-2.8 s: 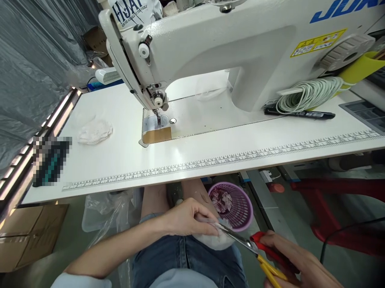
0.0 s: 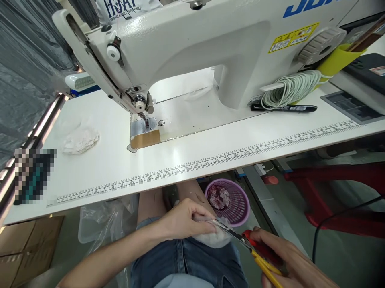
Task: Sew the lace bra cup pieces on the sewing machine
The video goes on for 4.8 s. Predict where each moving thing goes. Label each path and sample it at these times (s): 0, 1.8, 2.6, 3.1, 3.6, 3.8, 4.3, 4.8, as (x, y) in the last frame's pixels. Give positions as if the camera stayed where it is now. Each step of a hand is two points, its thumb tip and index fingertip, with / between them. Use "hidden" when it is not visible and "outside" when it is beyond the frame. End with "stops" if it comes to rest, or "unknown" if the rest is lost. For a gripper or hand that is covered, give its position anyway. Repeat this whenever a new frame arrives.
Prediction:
sewn pale lace bra cup: (215, 235) (181, 240) (164, 245) (94, 198) (101, 111) (112, 105) (104, 103) (104, 103)
left hand: (221, 231)/(220, 231) (182, 241)/(186, 234) (148, 256)/(161, 243) (5, 233)/(66, 192) (60, 101)/(64, 101) (47, 112)/(47, 112) (78, 145)/(85, 142) (71, 139)/(75, 142)

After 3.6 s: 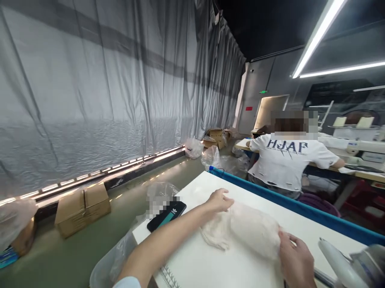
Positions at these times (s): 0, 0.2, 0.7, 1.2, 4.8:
sewn pale lace bra cup: (254, 230) (254, 220) (250, 215) stops
left hand: (233, 198)/(228, 193) (207, 184)/(204, 181) (211, 234)/(216, 235) (214, 228)/(214, 232) unknown

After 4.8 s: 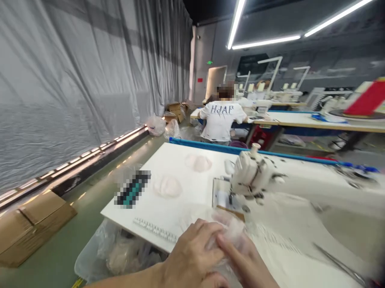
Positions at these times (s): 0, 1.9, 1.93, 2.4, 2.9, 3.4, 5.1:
white lace cup piece: (268, 238) (268, 238) (268, 238) (268, 238) (268, 238) (268, 238) (267, 252)
sheer mesh lining piece: (227, 236) outside outside outside (200, 285) (205, 235) hidden
sheer mesh lining piece: hidden outside outside outside outside outside (271, 266)
left hand: outside/(235, 264) outside outside outside (215, 232)/(212, 238) (203, 211)/(213, 210) (252, 230)/(255, 222)
right hand: (224, 234)/(216, 225) outside outside outside (242, 277)/outside (261, 235)/(261, 263) (292, 250)/(291, 249)

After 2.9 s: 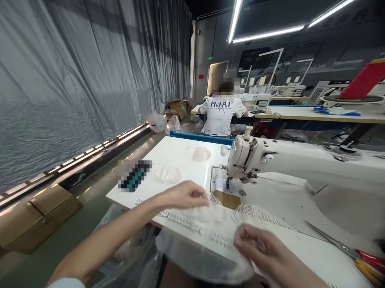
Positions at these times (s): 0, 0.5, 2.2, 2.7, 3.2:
white lace cup piece: (208, 210) (208, 210) (208, 210) (215, 203) (215, 204)
white lace cup piece: (259, 218) (259, 218) (258, 225) (277, 211) (277, 211)
sheer mesh lining piece: (196, 244) (202, 211) hidden (207, 208) (208, 214)
sheer mesh lining piece: (235, 264) (271, 272) (261, 236) (277, 216) (277, 216)
left hand: (209, 202)/(207, 210) (200, 191)/(209, 190) (245, 204)/(247, 198) (204, 216)/(199, 215) (211, 203)/(205, 204)
right hand: (231, 236)/(238, 255) (249, 202)/(249, 227) (281, 222)/(281, 222) (252, 226)/(243, 209) (229, 211)/(229, 200)

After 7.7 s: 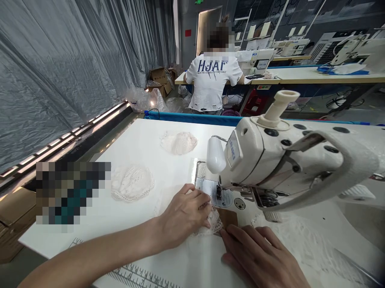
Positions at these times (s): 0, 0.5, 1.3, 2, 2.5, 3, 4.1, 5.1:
white lace cup piece: (209, 223) (212, 201) (209, 192) (208, 187) stops
sheer mesh lining piece: (194, 242) (188, 217) (178, 187) (181, 183) (180, 180) (177, 181) (179, 183) (183, 179)
left hand: (216, 219)/(209, 212) (208, 197)/(206, 200) (219, 231)/(205, 214) (212, 212)/(212, 212) (212, 202)/(207, 205) (208, 196)/(205, 202) (205, 207)/(201, 214) (211, 214)/(207, 212)
right hand: (232, 246)/(222, 239) (226, 236)/(219, 216) (228, 237)/(220, 215) (230, 235)/(223, 214) (230, 233)/(224, 216) (213, 226)/(207, 213) (223, 248)/(218, 218) (222, 246)/(217, 218)

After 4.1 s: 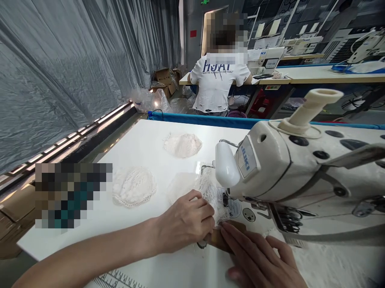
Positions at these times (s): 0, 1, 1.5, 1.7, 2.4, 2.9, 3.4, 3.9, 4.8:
white lace cup piece: (214, 198) (215, 197) (212, 196) (213, 194) (212, 191) (210, 190) (219, 213) (218, 210) (215, 195)
sheer mesh lining piece: (182, 190) (187, 185) (186, 185) (186, 185) (184, 185) (180, 189) (186, 194) (185, 201) (185, 197)
left hand: (211, 218)/(206, 226) (216, 227)/(212, 224) (218, 228)/(210, 225) (219, 229)/(210, 226) (219, 225)/(213, 218) (227, 249)/(216, 219) (230, 242)/(223, 219) (216, 224)/(218, 233) (232, 236)/(232, 219)
right hand: (231, 267)/(225, 232) (230, 265)/(224, 231) (232, 258)/(226, 225) (232, 258)/(228, 226) (232, 248)/(227, 218) (232, 244)/(224, 215) (238, 232)/(233, 208) (244, 250)/(230, 233) (239, 241)/(231, 215)

